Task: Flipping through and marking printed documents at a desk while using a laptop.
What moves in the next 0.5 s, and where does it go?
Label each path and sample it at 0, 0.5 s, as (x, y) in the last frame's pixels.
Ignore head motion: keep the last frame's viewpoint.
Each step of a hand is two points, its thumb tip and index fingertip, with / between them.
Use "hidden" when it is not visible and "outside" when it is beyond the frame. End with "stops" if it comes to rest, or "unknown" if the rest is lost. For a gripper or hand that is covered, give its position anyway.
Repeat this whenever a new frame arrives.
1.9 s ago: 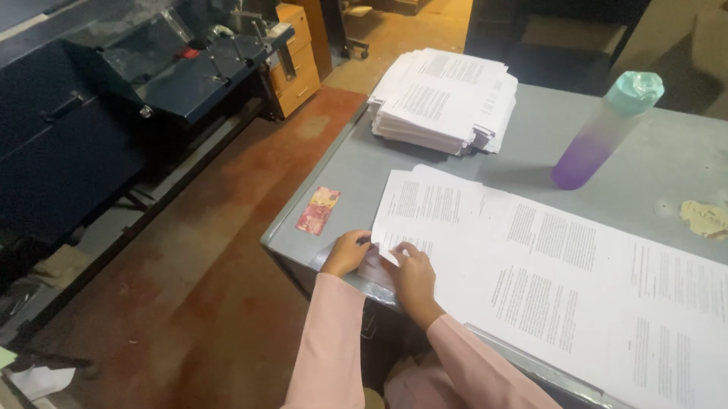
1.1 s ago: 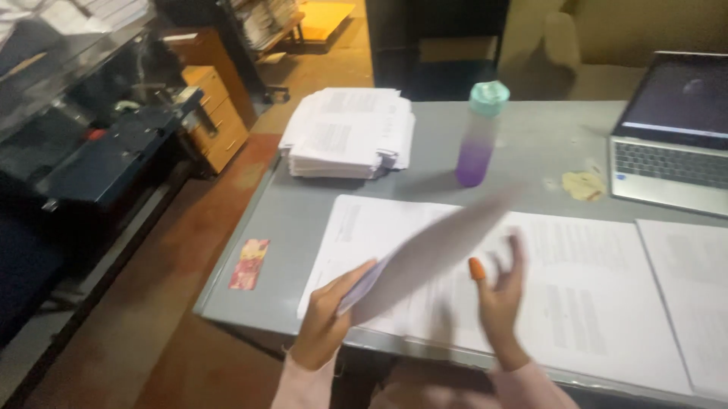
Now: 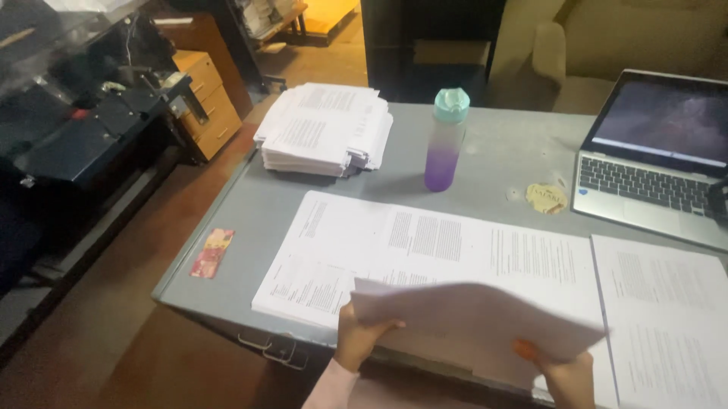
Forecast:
sheaf of printed pages: (472, 324) (476, 345)
left hand: (398, 320)/(390, 297) (395, 327)/(387, 326)
right hand: (519, 344)/(533, 331) (527, 360)/(522, 349)

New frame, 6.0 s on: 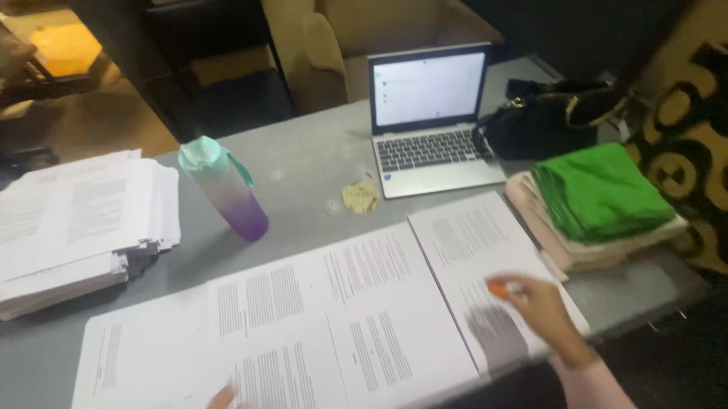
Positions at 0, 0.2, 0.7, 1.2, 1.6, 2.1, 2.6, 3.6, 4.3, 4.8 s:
left hand: (261, 398)/(255, 373) (392, 386)/(396, 373) (463, 371)/(466, 352) (480, 398)/(464, 345) (468, 364)/(461, 342) (465, 359)/(460, 343) (468, 370)/(460, 342) (478, 380)/(460, 342) (476, 381)/(461, 342) (465, 362)/(459, 342)
right hand: (489, 286)/(486, 277) (524, 354)/(512, 335) (508, 342)/(503, 328) (515, 311)/(499, 298) (433, 180)/(430, 171) (421, 186)/(426, 172) (423, 185)/(429, 173) (424, 185)/(430, 173) (416, 192)/(419, 172) (421, 187)/(423, 174)

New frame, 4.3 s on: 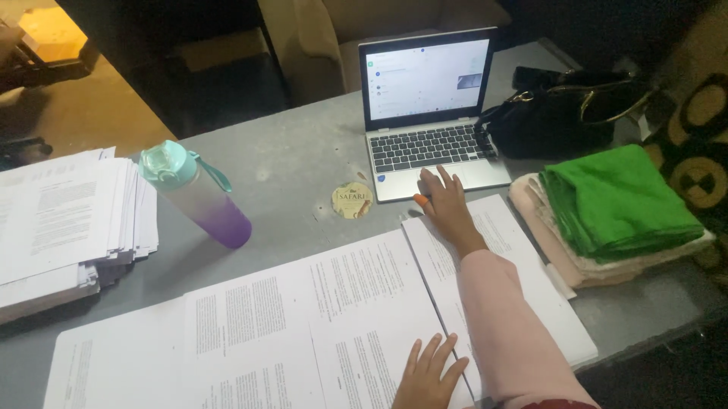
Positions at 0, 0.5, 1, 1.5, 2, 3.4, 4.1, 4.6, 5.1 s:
left hand: outside/(463, 361) (468, 385)/(462, 362) (472, 397)/(463, 361) (472, 394)/(462, 363) (476, 401)/(462, 362) outside/(463, 362) stops
right hand: (418, 194)/(421, 172) (423, 190)/(425, 174) (421, 190)/(427, 171) (419, 190)/(427, 170) (420, 193)/(426, 173) (421, 191)/(428, 174) (422, 191)/(428, 174) (433, 182)/(438, 170) (424, 190)/(428, 174)

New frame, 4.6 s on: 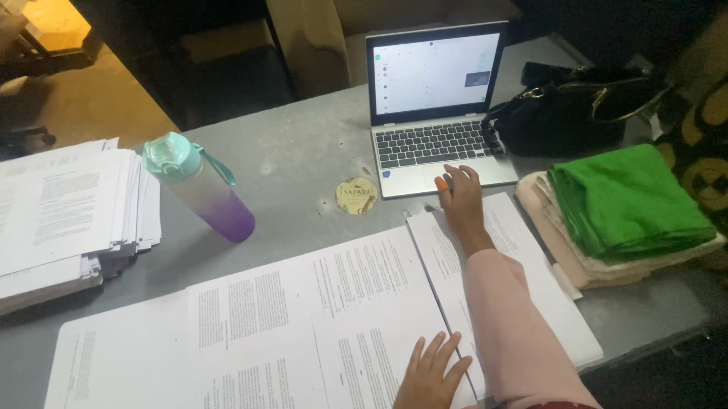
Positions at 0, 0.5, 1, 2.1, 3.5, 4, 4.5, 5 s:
right hand: (440, 178)/(445, 167) (430, 186)/(434, 170) (438, 179)/(442, 169) (432, 183)/(436, 168) (432, 184)/(437, 170) (427, 187)/(434, 169) stops

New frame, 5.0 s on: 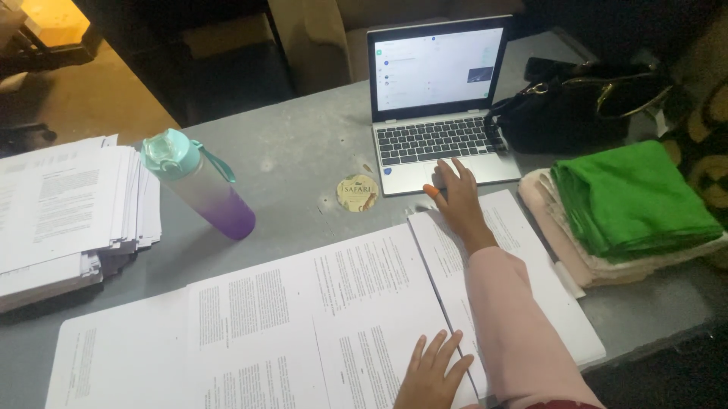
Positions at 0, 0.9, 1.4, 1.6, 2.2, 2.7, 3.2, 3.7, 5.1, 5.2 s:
right hand: (426, 186)/(437, 163) (436, 179)/(441, 166) (427, 184)/(433, 167) (425, 186)/(430, 174) (425, 187)/(429, 169) (425, 188)/(430, 170) (427, 186)/(430, 170) (426, 187)/(432, 167) (439, 178)/(441, 165) (440, 177)/(442, 165)

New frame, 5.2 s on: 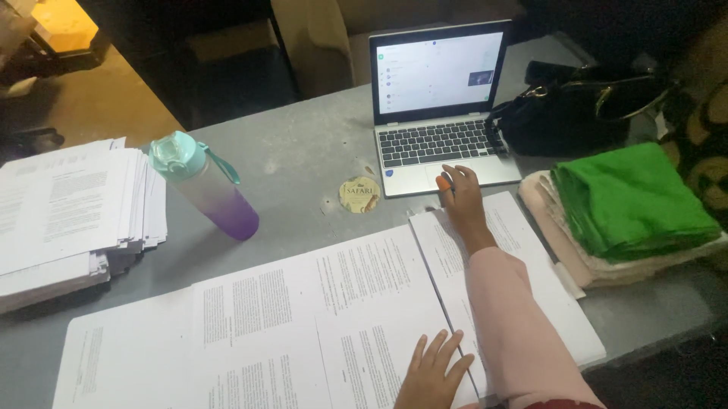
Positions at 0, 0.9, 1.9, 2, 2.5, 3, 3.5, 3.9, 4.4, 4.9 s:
right hand: (441, 178)/(443, 166) (479, 137)/(472, 134) (455, 139)/(450, 152) (455, 139)/(449, 157) (479, 133)/(465, 148) (478, 144)/(473, 119) (465, 150)/(463, 114) (483, 150)/(478, 121) (446, 151)/(443, 124) (466, 144)/(464, 123)

